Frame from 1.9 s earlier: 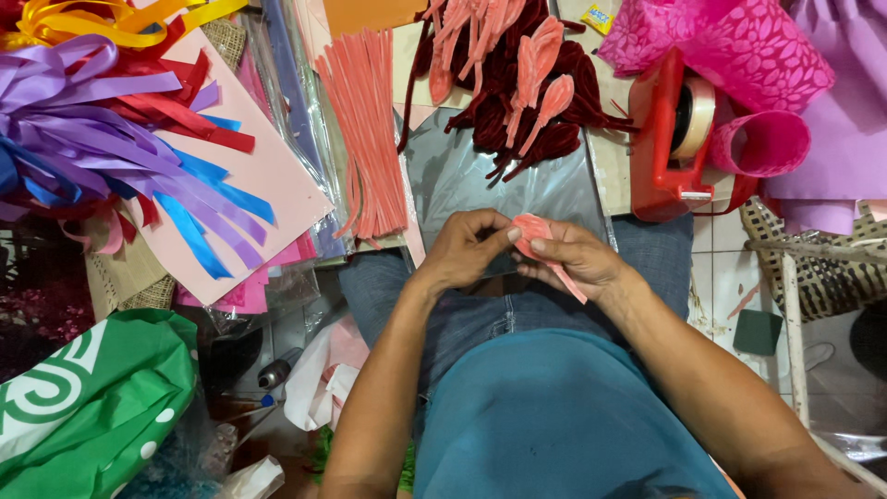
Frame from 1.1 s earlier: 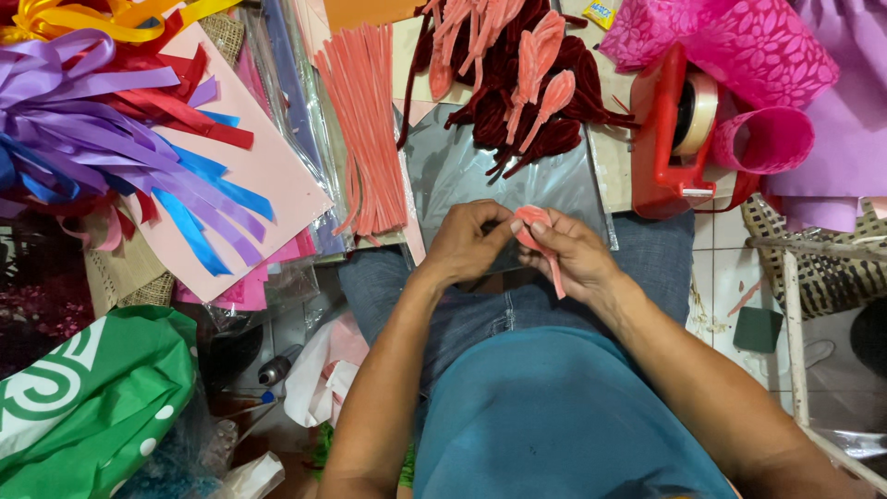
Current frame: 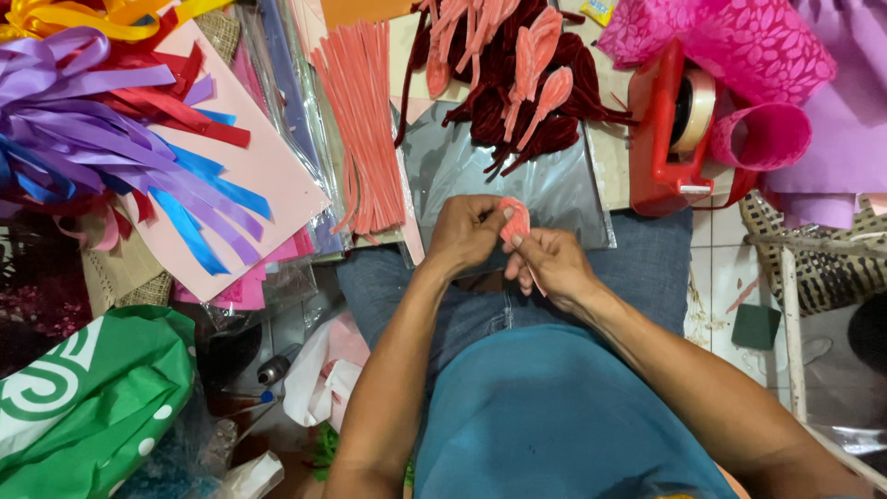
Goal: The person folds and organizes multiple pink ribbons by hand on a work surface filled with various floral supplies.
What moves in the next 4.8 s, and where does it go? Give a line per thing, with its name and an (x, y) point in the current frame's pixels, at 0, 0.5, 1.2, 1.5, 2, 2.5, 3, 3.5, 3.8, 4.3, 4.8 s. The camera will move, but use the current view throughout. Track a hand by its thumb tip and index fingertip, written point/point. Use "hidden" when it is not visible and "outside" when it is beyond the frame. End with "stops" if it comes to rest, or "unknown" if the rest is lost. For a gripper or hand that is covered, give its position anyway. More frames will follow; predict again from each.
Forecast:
left hand: (510, 212)/(515, 214) (507, 203)/(511, 202) (508, 201)/(512, 195) (517, 201)/(522, 203) (509, 206)/(514, 213) (522, 214)/(529, 221) (511, 202)/(538, 199) (506, 202)/(531, 206) (506, 202)/(529, 207) (498, 191)/(533, 191) (519, 204)/(528, 205)
right hand: (512, 233)/(505, 249) (508, 246)/(504, 254) (525, 252)/(514, 248) (516, 236)/(510, 251) (514, 233)/(507, 253) (516, 236)/(506, 258) (522, 232)/(509, 255) stops

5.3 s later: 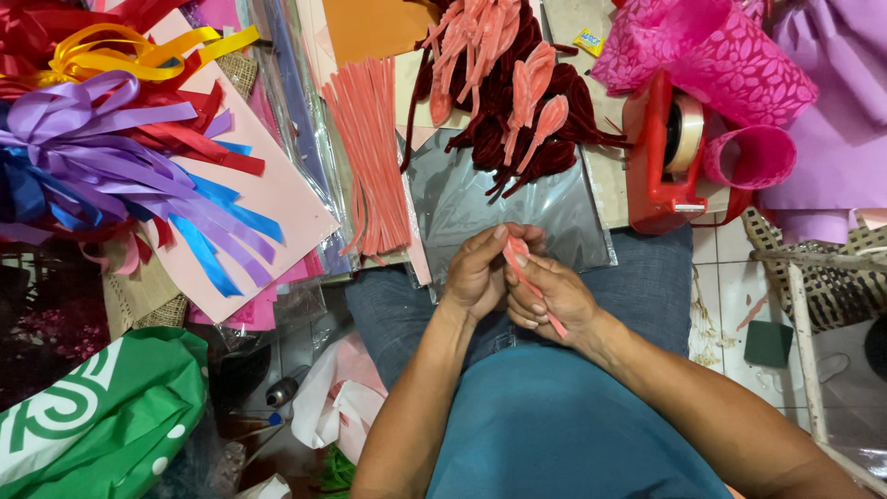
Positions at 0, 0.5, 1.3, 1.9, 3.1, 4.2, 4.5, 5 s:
coral pink pipe-cleaner petal: (518, 259) (521, 236) (518, 243) (522, 238) (516, 238) (517, 193) (526, 201) (552, 213)
left hand: (505, 226)/(525, 227) (519, 231)/(519, 236) (522, 234)/(515, 223) (522, 217)/(520, 215) (500, 214)/(505, 204) (535, 218)/(529, 203) (532, 230)/(534, 213) (533, 241)/(518, 215)
right hand: (517, 255)/(511, 276) (537, 241)/(527, 220) (525, 246)/(521, 242) (524, 261)/(522, 256) (526, 261)/(524, 257) (526, 253)/(521, 262) (523, 263)/(522, 261) (548, 205)/(547, 215)

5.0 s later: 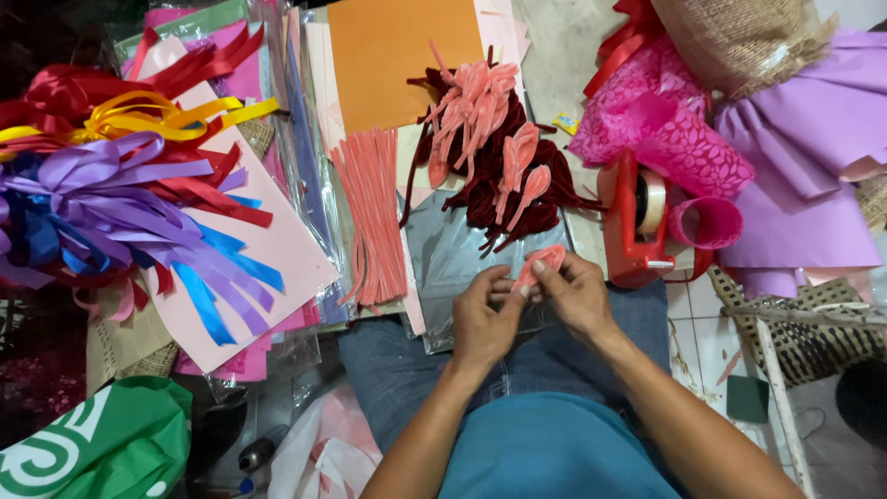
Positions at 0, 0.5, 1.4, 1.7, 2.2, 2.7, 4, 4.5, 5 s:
coral pink pipe-cleaner petal: (539, 266) (530, 278) (515, 293) (517, 295) (517, 293) (517, 289) (496, 266) (519, 281) (522, 288)
left hand: (523, 292)/(509, 268) (521, 297)/(529, 304) (503, 280)/(511, 269) (498, 288)/(506, 274) (508, 290)/(502, 288) (504, 262)/(508, 259) (506, 278)/(504, 271) (523, 304)/(516, 284) (521, 304)/(515, 286)
right hand: (535, 260)/(534, 268) (542, 255)/(541, 255) (512, 300)/(520, 322) (517, 306)/(524, 328) (515, 305)/(518, 326) (514, 295)/(519, 318) (497, 326)/(504, 346) (514, 289)/(520, 281) (532, 270)/(535, 269)

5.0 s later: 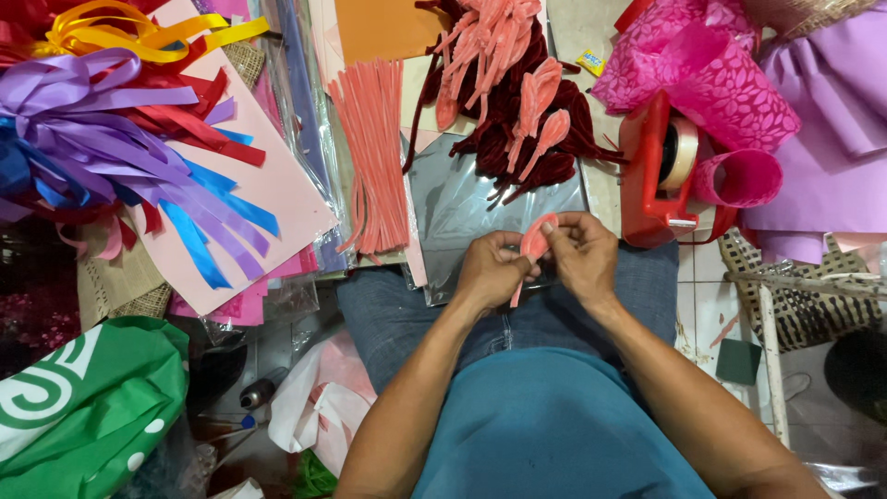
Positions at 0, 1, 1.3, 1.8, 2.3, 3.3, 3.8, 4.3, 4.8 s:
coral pink pipe-cleaner petal: (535, 243) (546, 247) (542, 245) (543, 248) (540, 241) (539, 244) (540, 235) (529, 258) (525, 262)
left hand: (533, 259)/(527, 240) (542, 278)/(545, 267) (540, 276)/(546, 285) (540, 278)/(543, 286) (539, 273)/(545, 280) (538, 273)/(548, 277) (523, 268)/(524, 258) (528, 235)/(529, 235) (517, 231)/(518, 243)
right hand: (548, 223)/(551, 222) (558, 225)/(551, 209) (553, 223)/(546, 209) (549, 230)/(547, 221) (527, 252)/(532, 244) (579, 203)/(545, 219) (528, 258)/(525, 259) (523, 278)/(526, 290) (524, 281)/(528, 292)

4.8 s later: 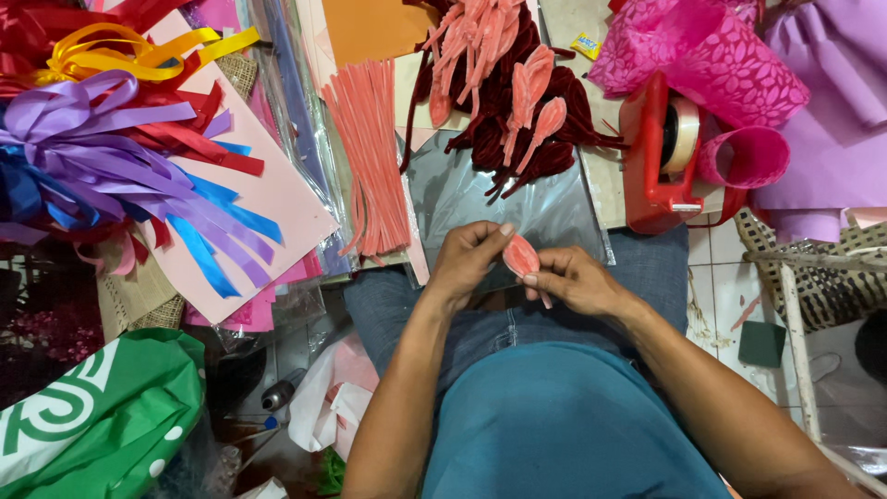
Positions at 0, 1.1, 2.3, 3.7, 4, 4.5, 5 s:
coral pink pipe-cleaner petal: (521, 258) (519, 254) (505, 264) (511, 250) (510, 244) (517, 240) (519, 240)
left hand: (512, 227)/(514, 239) (510, 229)/(507, 248) (494, 231)/(514, 239) (496, 217)/(514, 216) (493, 211)/(507, 211) (510, 208)/(518, 217) (516, 239)/(516, 226)
right hand: (521, 277)/(526, 288) (520, 274)/(527, 286) (504, 281)/(504, 296) (516, 249)/(513, 286) (516, 246)/(507, 279) (520, 244)/(508, 267) (516, 254)/(515, 276)

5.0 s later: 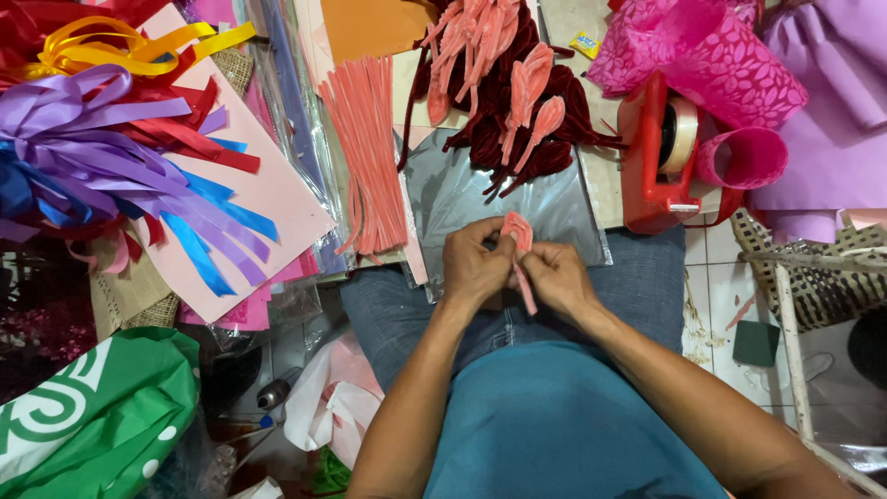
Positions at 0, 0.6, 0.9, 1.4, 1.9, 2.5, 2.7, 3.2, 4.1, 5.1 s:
coral pink pipe-cleaner petal: (518, 238) (517, 242) (520, 237) (521, 238) (519, 236) (530, 231) (529, 229) (533, 223) (512, 230) (509, 235)
left hand: (515, 237)/(515, 224) (523, 252)/(527, 237) (519, 254)/(522, 251) (514, 254)/(517, 271) (513, 251)/(517, 271) (527, 246)/(534, 267) (520, 243)/(537, 256) (525, 243)/(533, 254) (513, 232)/(509, 221) (504, 208)/(504, 215)
right hand: (515, 252)/(514, 274) (526, 234)/(524, 230) (522, 237)/(528, 216) (521, 240)/(529, 229) (522, 239)/(528, 226) (543, 206)/(539, 212) (560, 202)/(545, 209) (534, 217)/(534, 219) (506, 259)/(510, 265) (501, 274)/(502, 286)

